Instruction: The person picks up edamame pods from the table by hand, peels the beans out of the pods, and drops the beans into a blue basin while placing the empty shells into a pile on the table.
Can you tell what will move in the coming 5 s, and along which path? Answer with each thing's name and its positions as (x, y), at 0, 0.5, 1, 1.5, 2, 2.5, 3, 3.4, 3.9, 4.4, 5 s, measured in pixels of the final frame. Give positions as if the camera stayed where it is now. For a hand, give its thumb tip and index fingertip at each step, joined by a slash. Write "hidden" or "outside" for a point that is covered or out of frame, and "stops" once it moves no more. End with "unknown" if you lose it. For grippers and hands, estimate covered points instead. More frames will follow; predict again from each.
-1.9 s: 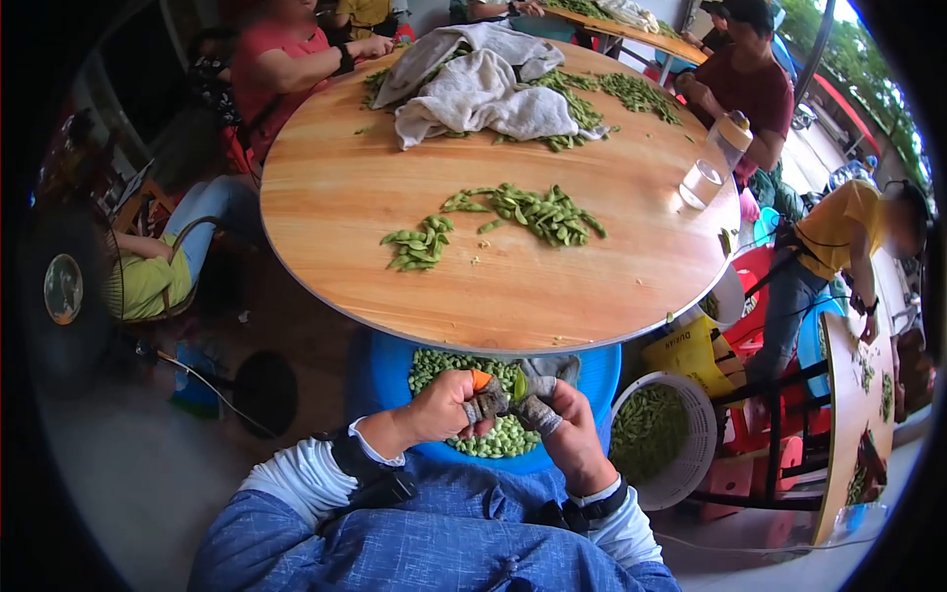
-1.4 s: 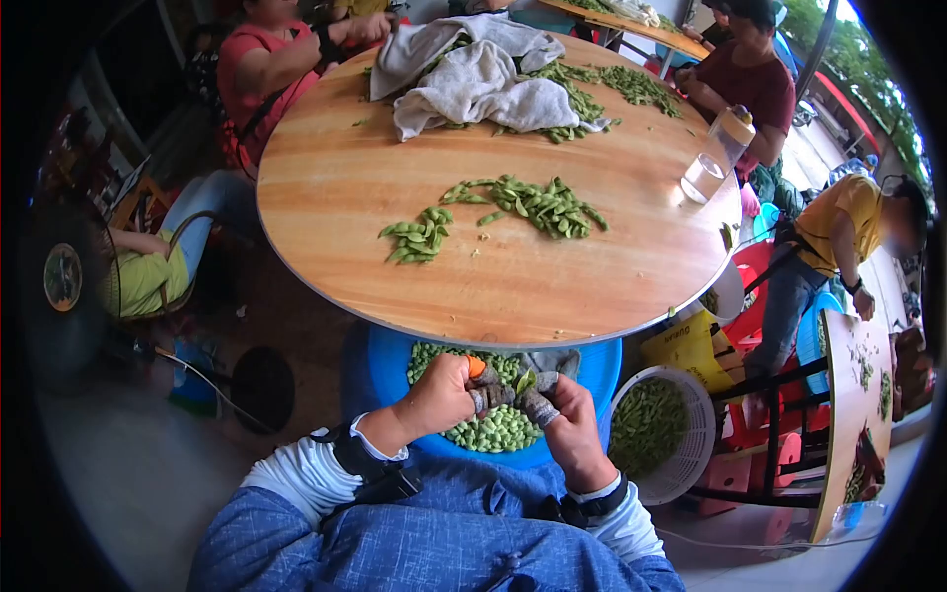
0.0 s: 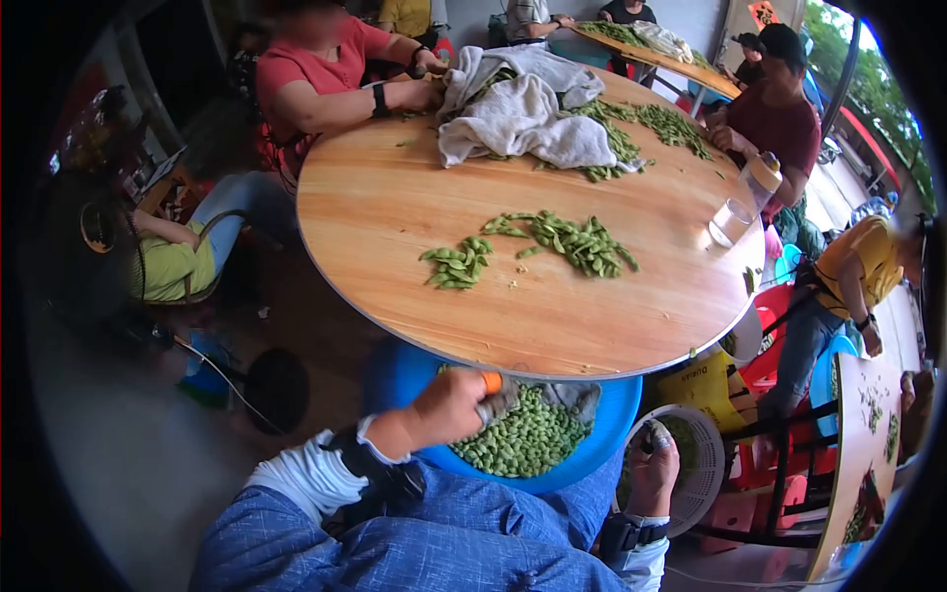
green edamame pods: hidden (447, 256) (537, 325) (547, 403) (552, 411) (559, 407) (558, 411) (555, 411) (559, 412) (543, 407) (538, 407)
left hand: (506, 394)/(508, 383) (440, 251)/(450, 241) (525, 343)/(535, 314) (545, 420)/(544, 386) (532, 383)/(539, 410) (550, 428)/(562, 409) (512, 435)/(528, 417) (511, 436)/(521, 418) (521, 433)/(516, 427) (526, 408)/(529, 418) (537, 405)/(528, 424)
right hand: (660, 430)/(657, 423) (653, 426)/(651, 418) (537, 414)/(541, 371) (552, 419)/(554, 393) (568, 422)/(568, 400) (579, 423)/(565, 411) (571, 423)/(562, 413) (567, 426)/(558, 419) (564, 422)/(557, 418) (552, 418)/(543, 411) (544, 422)/(542, 418)

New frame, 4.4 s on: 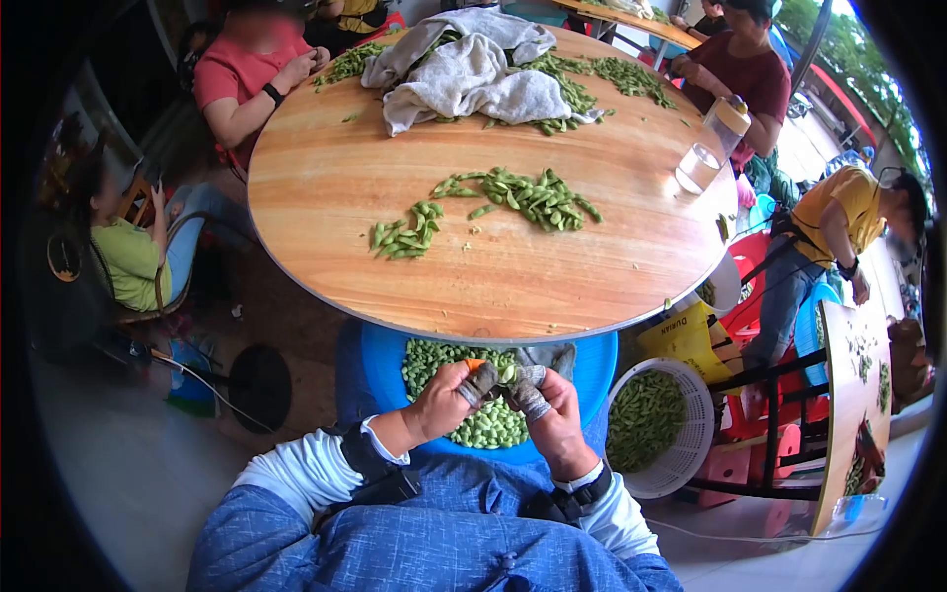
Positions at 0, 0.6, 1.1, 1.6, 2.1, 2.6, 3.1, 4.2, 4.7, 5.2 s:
green edamame pods: (507, 374) (503, 374) (501, 381) (489, 389) (481, 383) hidden hidden hidden hidden hidden
green edamame pods: hidden hidden hidden hidden hidden (380, 241) (382, 241) (513, 376) (515, 381) (508, 375)
left hand: (490, 377)/(495, 387) (500, 373)/(494, 394) (486, 386)/(486, 379) (489, 392)/(488, 392) (467, 387)/(482, 375) (374, 252)/(371, 236) (368, 245)/(366, 235) (491, 393)/(492, 367) (477, 407)/(496, 377) (485, 388)/(490, 368)
right hand: (518, 385)/(507, 378) (511, 390)/(509, 386) (507, 387)/(515, 392) (498, 400)/(500, 395) (489, 397)/(490, 391) (667, 397)/(666, 386) (569, 383)/(570, 371) (534, 385)/(519, 384) (530, 386)/(520, 390) (517, 381)/(511, 378)

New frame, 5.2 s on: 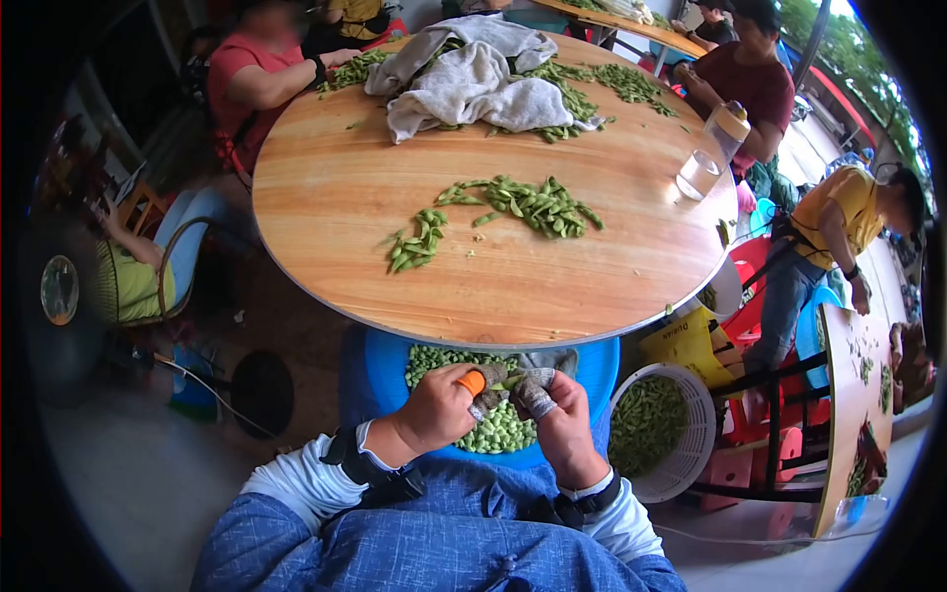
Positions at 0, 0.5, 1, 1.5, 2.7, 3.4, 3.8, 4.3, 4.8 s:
left hand: (489, 393)/(494, 374) (507, 388)/(508, 380) (480, 377)/(494, 367) (500, 392)/(507, 374) (477, 406)/(486, 392) (489, 385)/(503, 385) (475, 396)/(491, 379) (405, 261)/(409, 249) (390, 232)/(391, 226)
right hand: (521, 386)/(515, 383) (517, 390)/(512, 380) (513, 390)/(513, 380) (531, 384)/(522, 384) (519, 398)/(512, 383) (505, 406)/(503, 400) (519, 394)/(519, 390) (649, 392)/(645, 385) (586, 375)/(578, 363)

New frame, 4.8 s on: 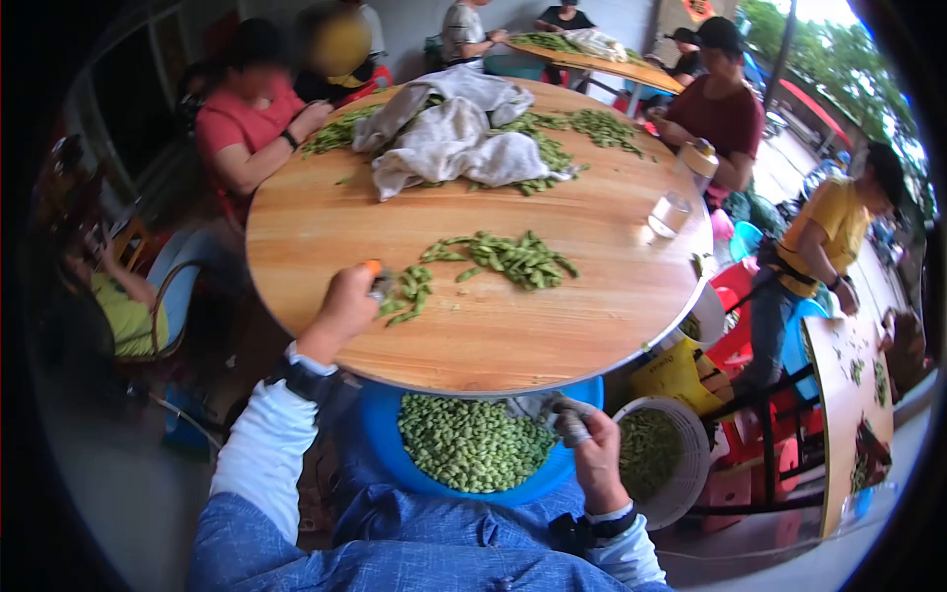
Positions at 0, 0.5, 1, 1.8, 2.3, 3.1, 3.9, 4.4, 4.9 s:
green edamame pods: (385, 289) (466, 414) (479, 434) (506, 416) (509, 416) (493, 428) hidden hidden hidden
green edamame pods: hidden hidden hidden hidden hidden (383, 298) (390, 297) (377, 284) (491, 404)
left hand: (379, 288)/(380, 283) (474, 421)/(471, 404) (484, 425)/(487, 448) (493, 426)/(482, 442) (497, 432)/(491, 441) (485, 428)/(487, 431) (384, 312)/(388, 294) (385, 287)/(381, 280) (489, 410)/(488, 395)
right hand: (566, 413)/(559, 403) (495, 431)/(485, 397) (511, 444)/(500, 428) (512, 435)/(501, 431) (509, 432)/(503, 426) (495, 443)/(494, 435) (629, 423)/(626, 418) (555, 415)/(547, 404) (506, 420)/(499, 396)

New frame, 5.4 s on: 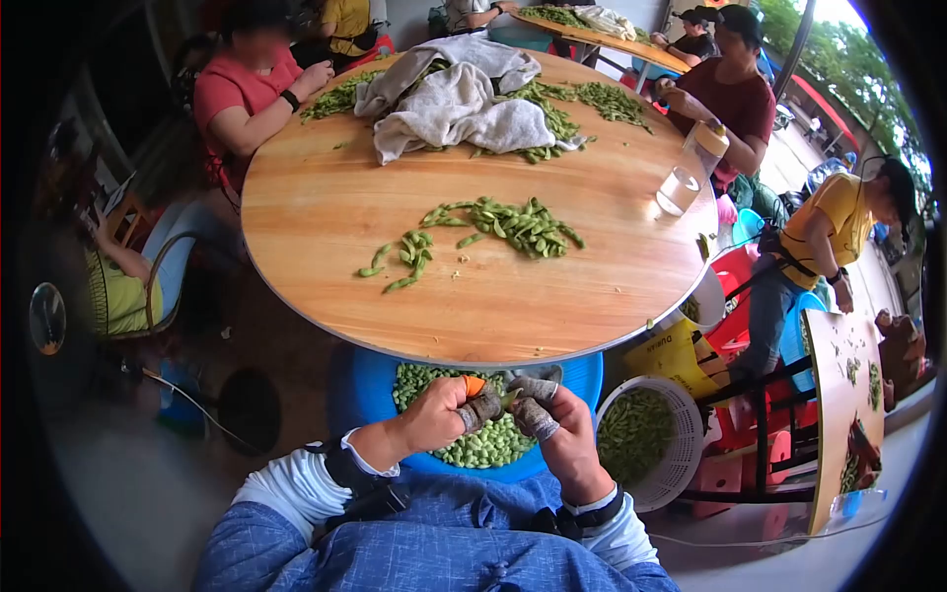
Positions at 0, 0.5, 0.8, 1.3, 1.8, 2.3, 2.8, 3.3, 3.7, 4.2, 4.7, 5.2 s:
green edamame pods: (509, 398) (507, 405) (514, 400) (510, 402) (491, 403) (581, 386) hidden hidden hidden hidden hidden hidden
green edamame pods: (370, 271) (370, 271) (370, 271) (370, 271) (370, 271) (370, 271) (364, 276) (482, 385) (488, 397) stops
left hand: (499, 405)/(499, 415) (499, 413)/(497, 418) (503, 411)/(500, 411) (494, 410)/(494, 403) (490, 404)/(483, 419) (467, 425)/(466, 399) (362, 283)/(362, 272) (475, 402)/(474, 395) (489, 414)/(489, 402) (489, 421)/(492, 409) (475, 415)/(486, 400) (477, 416)/(480, 402)
right hand: (522, 403)/(514, 390) (523, 415)/(513, 402) (520, 408)/(512, 394) (516, 414)/(509, 395) (499, 416)/(499, 409) (593, 391)/(587, 388) (581, 397)/(577, 386) (495, 406)/(485, 397) (499, 411)/(491, 405) (496, 415)/(491, 400) (498, 413)/(494, 401) (507, 413)/(500, 404)

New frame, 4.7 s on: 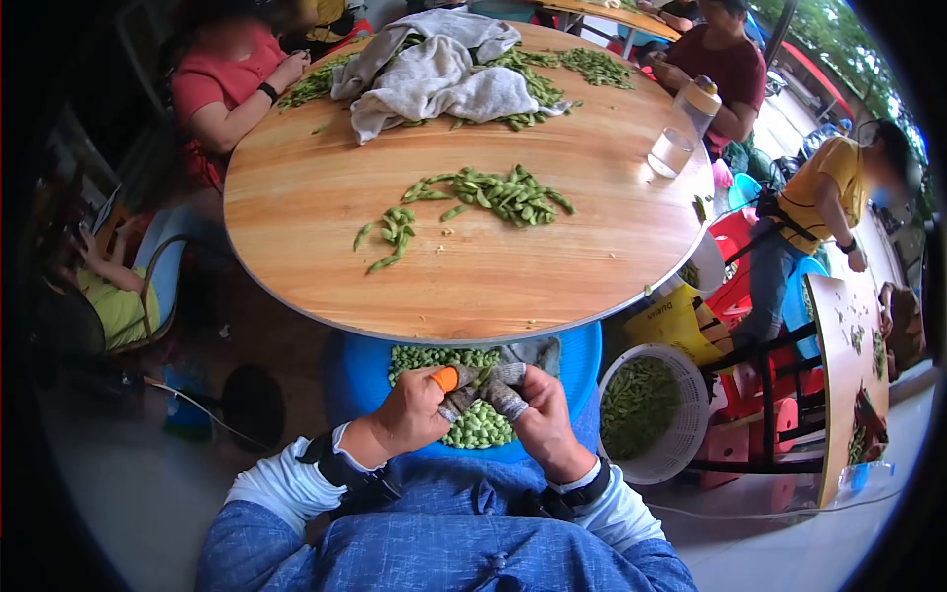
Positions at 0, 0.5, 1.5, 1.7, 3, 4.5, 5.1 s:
green edamame pods: (382, 265) (382, 265) (382, 265) (382, 265) (372, 259) (459, 359) (465, 368)
left hand: (465, 396)/(476, 380) (468, 396)/(471, 382) (476, 394)/(475, 395) (476, 387)/(474, 395) (372, 259)/(363, 256) (451, 374)/(450, 347) (455, 361)/(451, 384)
right hand: (489, 393)/(484, 380) (498, 392)/(491, 383) (495, 390)/(486, 385) (488, 383)/(480, 377) (563, 364)/(561, 354) (473, 353)/(464, 339) (469, 369)/(461, 360)

